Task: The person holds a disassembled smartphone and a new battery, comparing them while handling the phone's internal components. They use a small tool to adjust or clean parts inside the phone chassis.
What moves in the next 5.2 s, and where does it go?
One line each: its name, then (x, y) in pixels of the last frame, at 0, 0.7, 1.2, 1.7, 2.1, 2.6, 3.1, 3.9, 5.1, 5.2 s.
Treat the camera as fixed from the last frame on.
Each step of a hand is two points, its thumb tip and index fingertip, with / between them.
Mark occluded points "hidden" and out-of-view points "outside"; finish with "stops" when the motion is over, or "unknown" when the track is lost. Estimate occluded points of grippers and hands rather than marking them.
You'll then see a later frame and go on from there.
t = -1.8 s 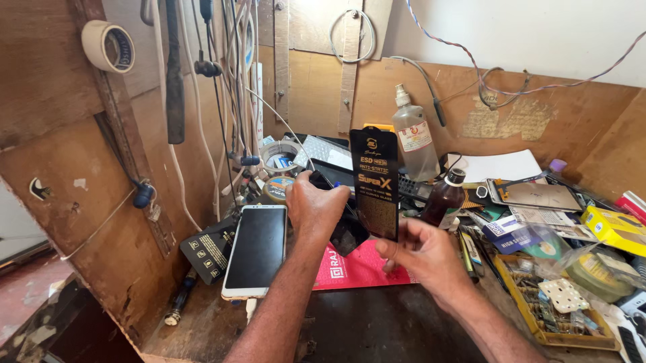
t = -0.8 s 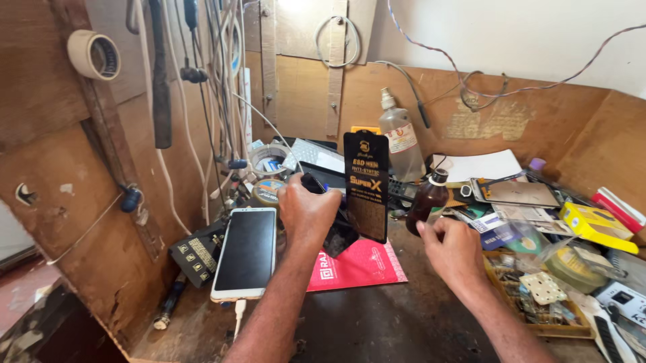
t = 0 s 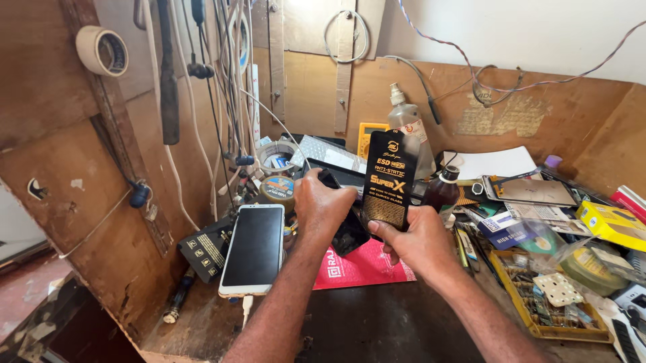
black Super X screen protector: (390, 182) (391, 181) (392, 185) (400, 188) (397, 187) (387, 183) (396, 186) (406, 194) (379, 179) (379, 178)
left hand: (348, 190)/(320, 174) (348, 192)/(324, 179) (351, 192)/(327, 176) (352, 192)/(325, 176) (352, 192)/(326, 177) (351, 194)/(325, 176) (353, 194)/(327, 178) (357, 196)/(328, 176) (353, 194)/(338, 184) (354, 195)/(339, 183)
right hand: (370, 226)/(375, 231) (374, 232)/(380, 234) (371, 234)/(377, 236) (373, 238)/(381, 243) (374, 236)/(380, 239) (369, 232)/(373, 231) (372, 235)/(380, 236) (375, 238)/(381, 240) (367, 226)/(376, 235) (367, 225)/(375, 233)

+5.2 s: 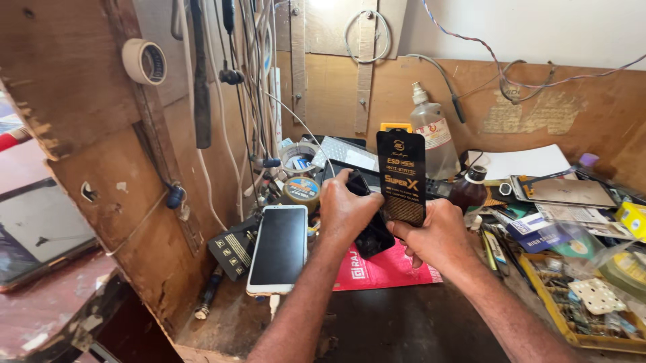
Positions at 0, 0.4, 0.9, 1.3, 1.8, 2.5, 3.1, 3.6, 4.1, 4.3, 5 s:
black Super X screen protector: (402, 178) (407, 177) (417, 176) (417, 176) (415, 178) (429, 180) (430, 172) (421, 181) (419, 186) (421, 187) (421, 195)
disassembled black smartphone: (370, 218) (370, 217) (372, 213) (372, 213) (371, 218) (370, 204) (373, 190) (369, 198) (369, 207) (371, 212) (369, 215)
left hand: (376, 195)/(360, 183) (375, 196)/(350, 174) (379, 192)/(353, 163) (377, 195)/(369, 173) (375, 200)/(367, 188) (355, 181)/(360, 183) (361, 170)/(366, 174) (338, 179)/(380, 184) (336, 177)/(382, 185) (334, 180)/(383, 188) (332, 181)/(380, 191)
right hand: (389, 226)/(398, 234) (388, 226)/(397, 228) (392, 219)/(398, 228) (393, 220)/(400, 231) (392, 223)/(399, 236) (399, 213)/(402, 223) (405, 201)/(404, 207) (400, 204)/(399, 212) (399, 214)/(401, 218) (399, 217)/(402, 222) (402, 227)/(405, 230)

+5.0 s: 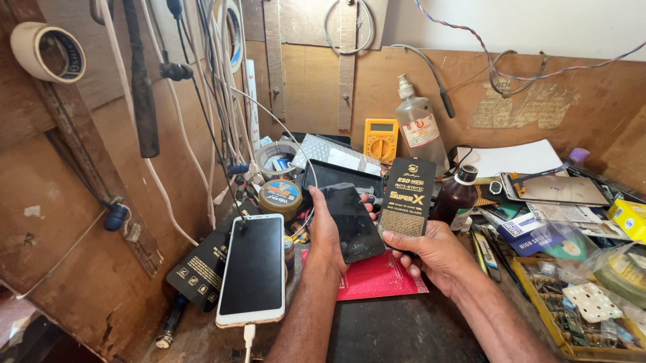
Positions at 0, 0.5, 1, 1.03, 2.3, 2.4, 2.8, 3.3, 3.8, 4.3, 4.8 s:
black Super X screen protector: (407, 200) (408, 198) (406, 196) (406, 196) (401, 176) (395, 175) (378, 163) (308, 196) (310, 202) (342, 177) (328, 186)
disassembled black smartphone: (351, 222) (351, 222) (353, 222) (353, 222) (353, 208) (353, 208) (365, 193) (351, 200) (364, 198) (391, 192) (380, 191)
left hand: (309, 187)/(363, 196) (309, 186)/(365, 198) (312, 184)/(368, 197) (312, 184)/(368, 197) (327, 196)/(337, 205) (326, 193)/(336, 203) (353, 180)/(337, 178) (298, 193)/(338, 182) (324, 195)/(353, 185) (372, 201)/(378, 197) (367, 210)/(370, 203)
right hand: (387, 235)/(390, 238) (386, 236)/(389, 241) (385, 234)/(388, 238) (385, 234)/(387, 238) (386, 221)/(389, 223) (384, 220)/(386, 224) (391, 200)/(401, 200) (370, 230)/(382, 203) (397, 220)/(392, 222) (409, 219)/(406, 221) (408, 228)/(408, 225)

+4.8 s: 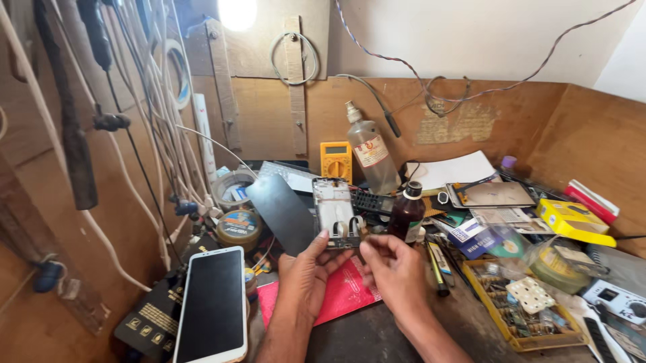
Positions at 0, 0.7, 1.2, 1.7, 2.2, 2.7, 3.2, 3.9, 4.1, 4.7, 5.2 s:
disassembled black smartphone: (335, 213) (328, 215) (330, 216) (335, 218) (331, 221) (331, 223) (330, 224) (331, 228) stops
small yellow screwdriver: (436, 269) (458, 259) (411, 244) (439, 257) (357, 227) (343, 232) (338, 228) (342, 228) (337, 231) (344, 232) (342, 226)
left hand: (324, 233)/(326, 226) (320, 233)/(321, 229) (320, 234)/(320, 230) (324, 237)/(324, 232) (317, 240)/(314, 242) (318, 239)/(314, 248) (317, 241)/(311, 248) stops
right hand: (365, 246)/(365, 242) (450, 258)/(466, 255) (407, 238)/(412, 240) (441, 236)/(431, 239) (364, 224)/(381, 192) (348, 228)/(359, 200) (334, 239)/(345, 202) (335, 239)/(350, 196) (336, 240)/(350, 200) (340, 242)/(351, 202) (336, 236)/(351, 197)

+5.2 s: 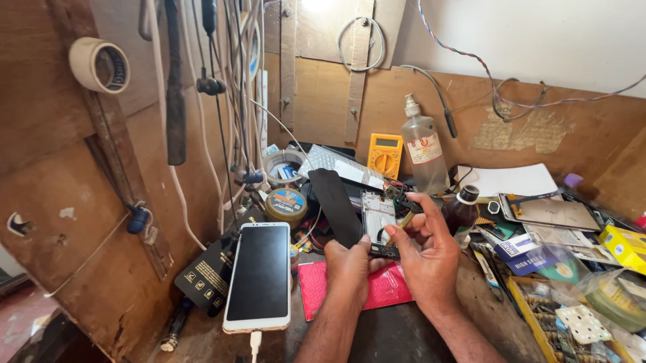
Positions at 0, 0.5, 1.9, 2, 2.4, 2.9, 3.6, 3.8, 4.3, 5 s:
small yellow screwdriver: (404, 221) (401, 227) (401, 223) (400, 222) (403, 222) (441, 225) (423, 221) (402, 221) (396, 225) (391, 223)
right hand: (389, 230)/(410, 194) (399, 222)/(410, 191) (404, 219)/(414, 185) (395, 221)/(412, 184) (398, 225)/(419, 185) (439, 227)/(471, 188) (415, 226)/(444, 187) (394, 225)/(419, 187) (388, 231)/(411, 192) (376, 233)/(396, 192)

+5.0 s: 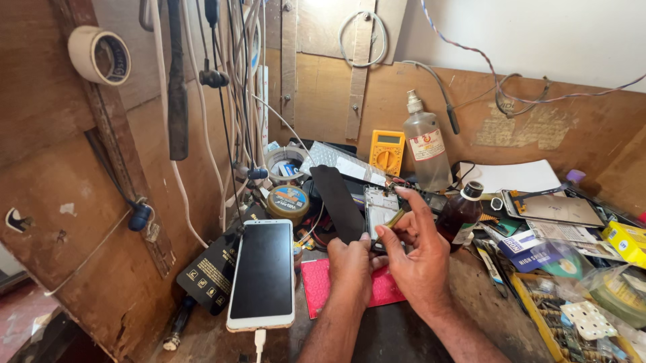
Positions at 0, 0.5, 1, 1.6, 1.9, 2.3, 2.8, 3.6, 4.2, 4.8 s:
small yellow screwdriver: (395, 220) (392, 222) (393, 219) (393, 219) (391, 220) (389, 220) (388, 217) (389, 217) (413, 217) (440, 239)
right hand: (380, 230)/(400, 188) (379, 232)/(399, 191) (381, 230)/(400, 185) (390, 223)/(407, 183) (387, 218)/(400, 182) (384, 215)/(396, 180) (388, 218)/(399, 182) (389, 214)/(403, 180) (413, 218)/(434, 182) (437, 244)/(455, 206)

